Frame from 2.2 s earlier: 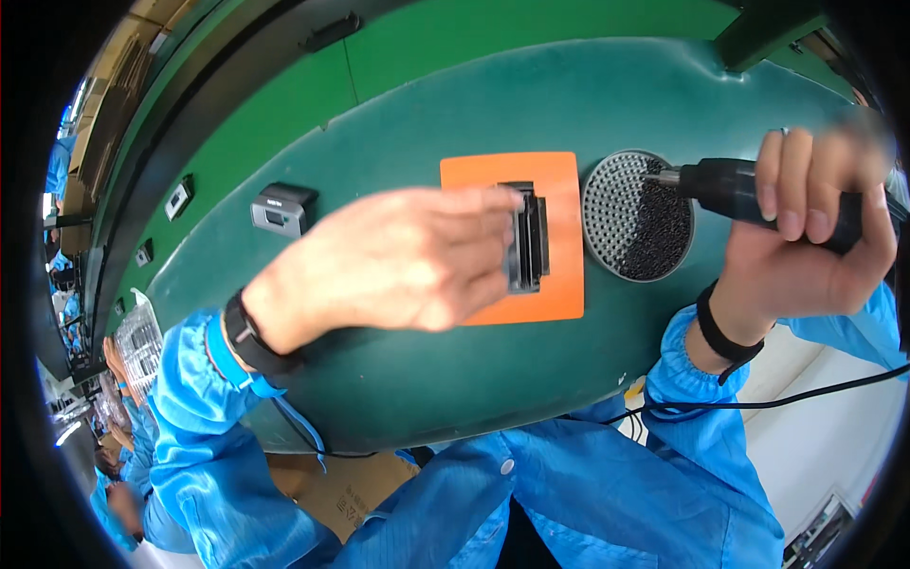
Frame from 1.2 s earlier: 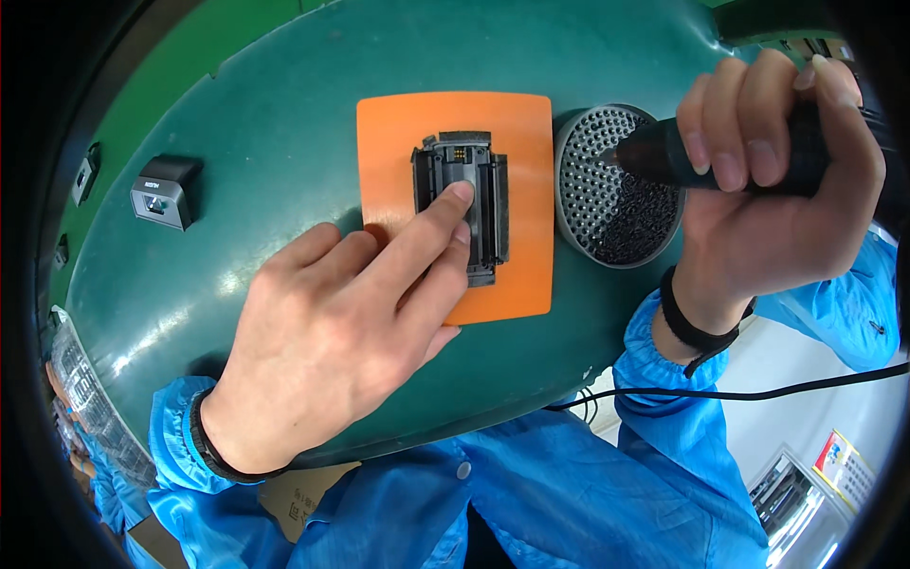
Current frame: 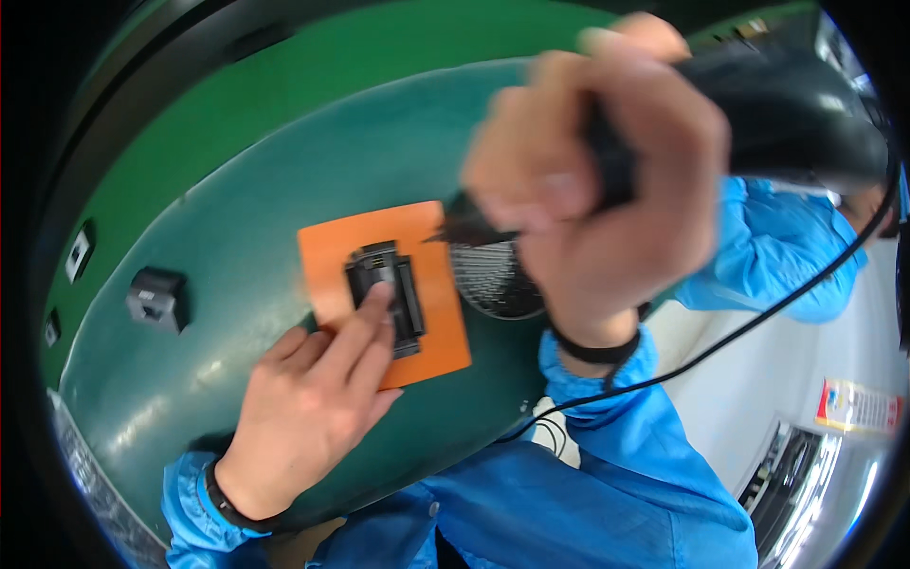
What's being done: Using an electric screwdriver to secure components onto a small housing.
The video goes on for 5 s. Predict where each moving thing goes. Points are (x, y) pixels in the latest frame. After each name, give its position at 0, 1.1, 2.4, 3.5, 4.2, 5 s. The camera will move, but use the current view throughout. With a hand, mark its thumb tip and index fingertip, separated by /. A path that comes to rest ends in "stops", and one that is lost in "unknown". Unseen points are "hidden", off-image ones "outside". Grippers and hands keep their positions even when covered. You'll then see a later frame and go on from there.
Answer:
black corded electric screwdriver: (682, 142) hidden (725, 234) (613, 216) (528, 353) (508, 375)
small black plastic housing: (385, 299) (406, 286) (405, 292) (397, 294) (407, 282) (399, 286)
left hand: (383, 401)/(378, 329) (374, 368)/(384, 338) (384, 397)/(388, 334) (394, 397)/(382, 321) (378, 384)/(385, 322) (414, 383)/(407, 313)

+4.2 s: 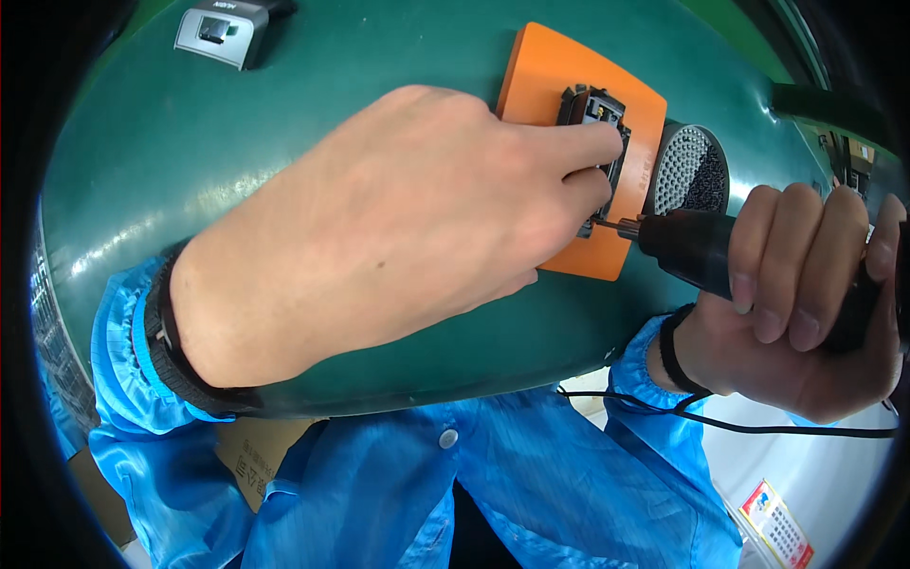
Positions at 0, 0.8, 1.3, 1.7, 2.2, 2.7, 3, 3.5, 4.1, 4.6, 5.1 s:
black corded electric screwdriver: (775, 273) (754, 288) (764, 303) (827, 268) (803, 248) (806, 243) (835, 271) (807, 263) (771, 270) (834, 270) (790, 215)
small black plastic housing: (594, 154) (599, 150) (597, 154) (572, 165) (567, 167) (574, 174) (601, 171) (603, 160) (602, 158) (549, 183) (530, 184)
left hand: (476, 259)/(543, 183) (539, 272)/(591, 183) (502, 258)/(567, 191) (458, 278)/(542, 193) (469, 280)/(538, 183) (471, 284)/(534, 192) (511, 269)/(568, 182) (531, 245)/(597, 166) (524, 241)/(583, 176) (460, 305)/(521, 201) (455, 309)/(489, 203)
right hand: (886, 319)/(858, 284) (885, 341)/(856, 301) (886, 321)/(859, 285) (899, 311)/(893, 280) (874, 270)/(857, 246) (864, 240)/(850, 211) unknown

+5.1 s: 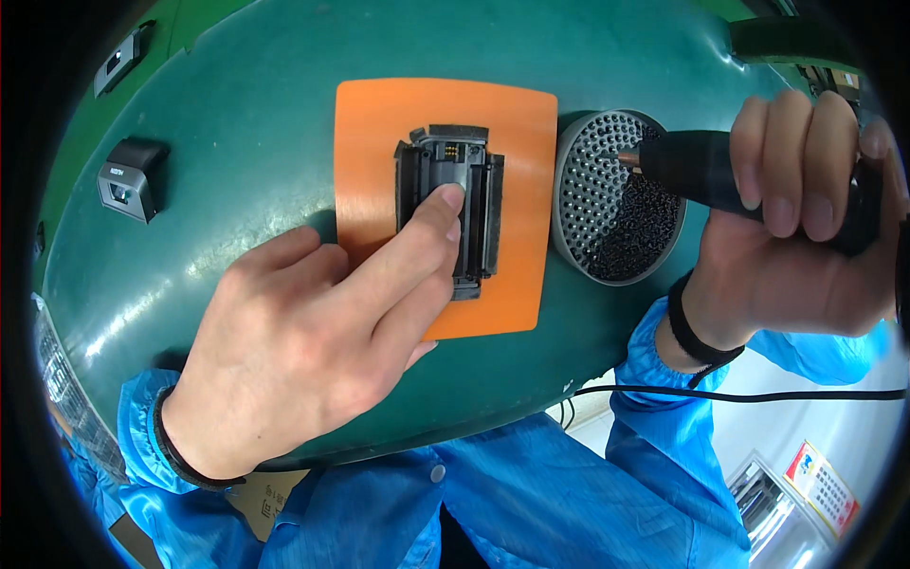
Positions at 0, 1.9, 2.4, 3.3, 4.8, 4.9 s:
black corded electric screwdriver: (768, 179) (695, 143) (724, 204) (844, 234) (833, 251) (830, 246)
small black plastic housing: (449, 211) (502, 194) (516, 192) (510, 200) outside outside
small black plastic housing: hidden hidden hidden hidden (518, 181) (518, 210)
left hand: (404, 353)/(407, 245) (424, 303)/(451, 263) (438, 307)/(466, 269) (424, 267)/(452, 231) (416, 200)/(432, 177) (419, 213)/(433, 190)

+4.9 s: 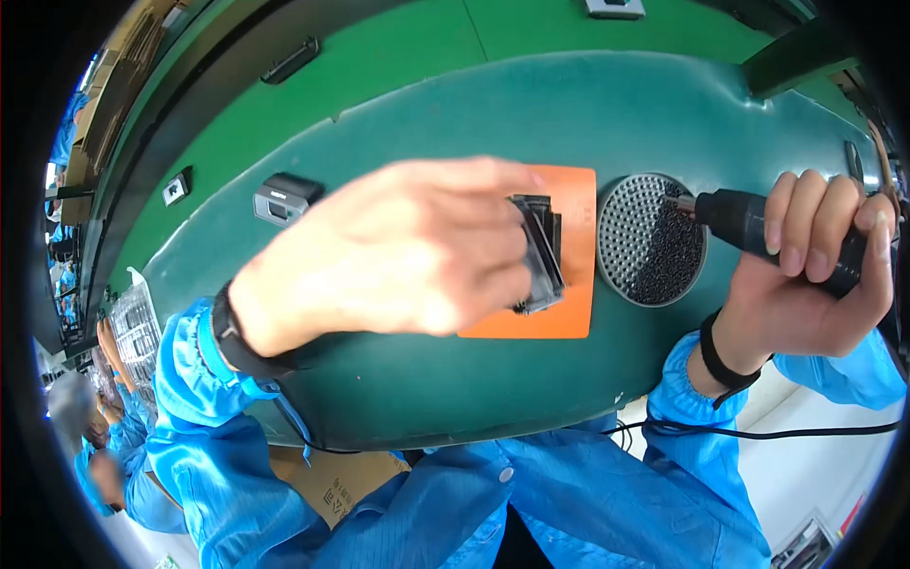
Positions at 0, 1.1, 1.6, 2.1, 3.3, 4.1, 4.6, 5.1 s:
black corded electric screwdriver: (789, 238) (748, 213) (736, 204) (750, 204) (618, 189) (745, 239) (732, 244) (737, 242)
left hand: (472, 259)/(479, 245) (479, 351)/(491, 285) (478, 351)/(491, 284) (479, 348)/(494, 287) (492, 327)/(507, 301) (484, 355)/(502, 286) (490, 356)/(502, 280) (482, 351)/(503, 273)
right hand: (879, 241)/(859, 234) (834, 179)/(791, 167) (814, 157)/(772, 156) (833, 142)/(795, 157) (699, 96)/(639, 138) (863, 221)/(789, 166) (832, 208)/(778, 194) (859, 217)/(798, 175)

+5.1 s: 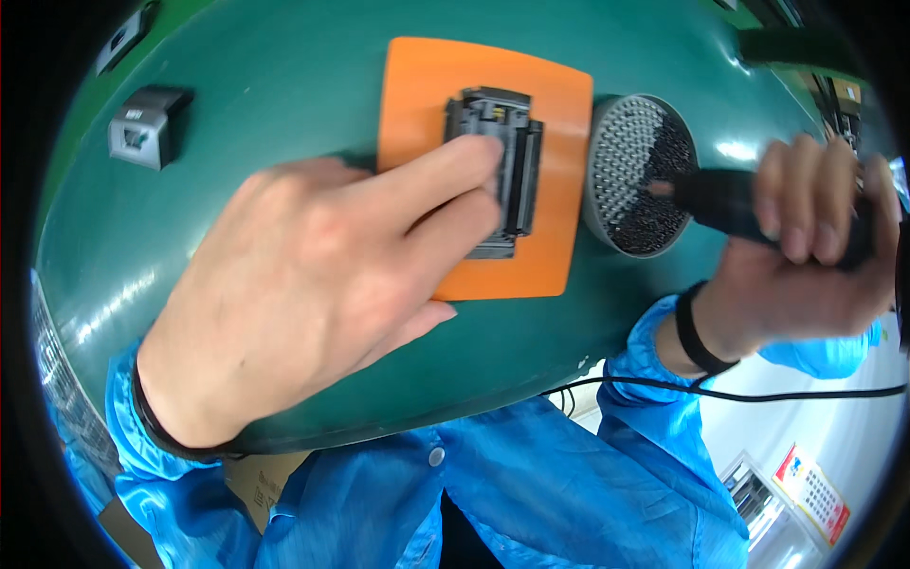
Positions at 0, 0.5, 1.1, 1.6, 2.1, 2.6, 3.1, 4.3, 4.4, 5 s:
black corded electric screwdriver: (782, 213) (748, 303) (733, 313) (740, 315) (716, 333) (788, 260) (785, 267) (706, 269) (696, 271) (669, 305)
small black plastic housing: (492, 172) (544, 178) (552, 165) (555, 153) (541, 155) (498, 183) (513, 175) (522, 182) (522, 178) (507, 192)
left hand: (419, 315)/(454, 203) (465, 312)/(536, 210) (466, 300)/(538, 206) (480, 297)/(536, 209) (500, 310)/(534, 221) (417, 314)/(460, 206) (437, 323)/(469, 198) (461, 259)/(500, 175) (462, 256)/(499, 175) (508, 273)/(476, 192)
right hand: (897, 242)/(884, 190) (896, 357)/(866, 330) (880, 369)/(839, 344) (869, 385)/(828, 375) (853, 370)/(799, 365) (876, 295)/(864, 276) (869, 302)/(860, 264) (894, 304)/(846, 245) (891, 303)/(830, 238) (889, 325)/(804, 277)

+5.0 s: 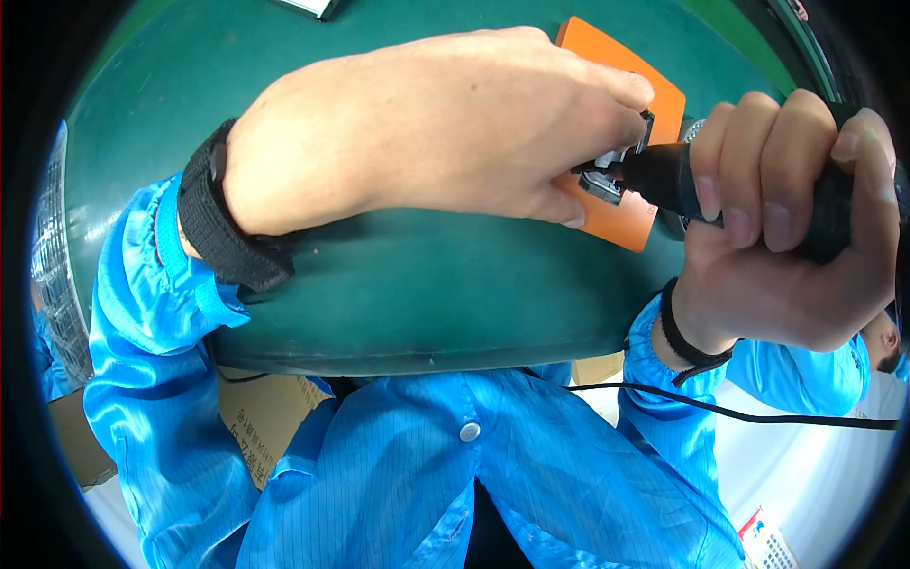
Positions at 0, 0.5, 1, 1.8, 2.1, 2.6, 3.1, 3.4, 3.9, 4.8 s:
black corded electric screwdriver: (761, 193) (758, 202) (761, 201) (767, 167) (831, 209) (828, 188) (822, 184) (824, 187) (838, 190) (807, 122)
small black plastic housing: (617, 145) (616, 146) (618, 145) (615, 138) (596, 141) (597, 138) (597, 147) (598, 147) (603, 149) (622, 140)
left hand: (606, 211)/(588, 142) (621, 219)/(583, 141) (612, 212)/(583, 143) (539, 198)/(603, 140) (511, 240)/(570, 145) (513, 262)/(567, 147) (515, 262)/(564, 156) (526, 260)/(564, 157) (504, 251)/(567, 169) (542, 215)/(569, 186)
right hand: (877, 204)/(825, 145) (874, 208)/(826, 164) (873, 204)/(825, 170) (863, 165)/(823, 131) unknown

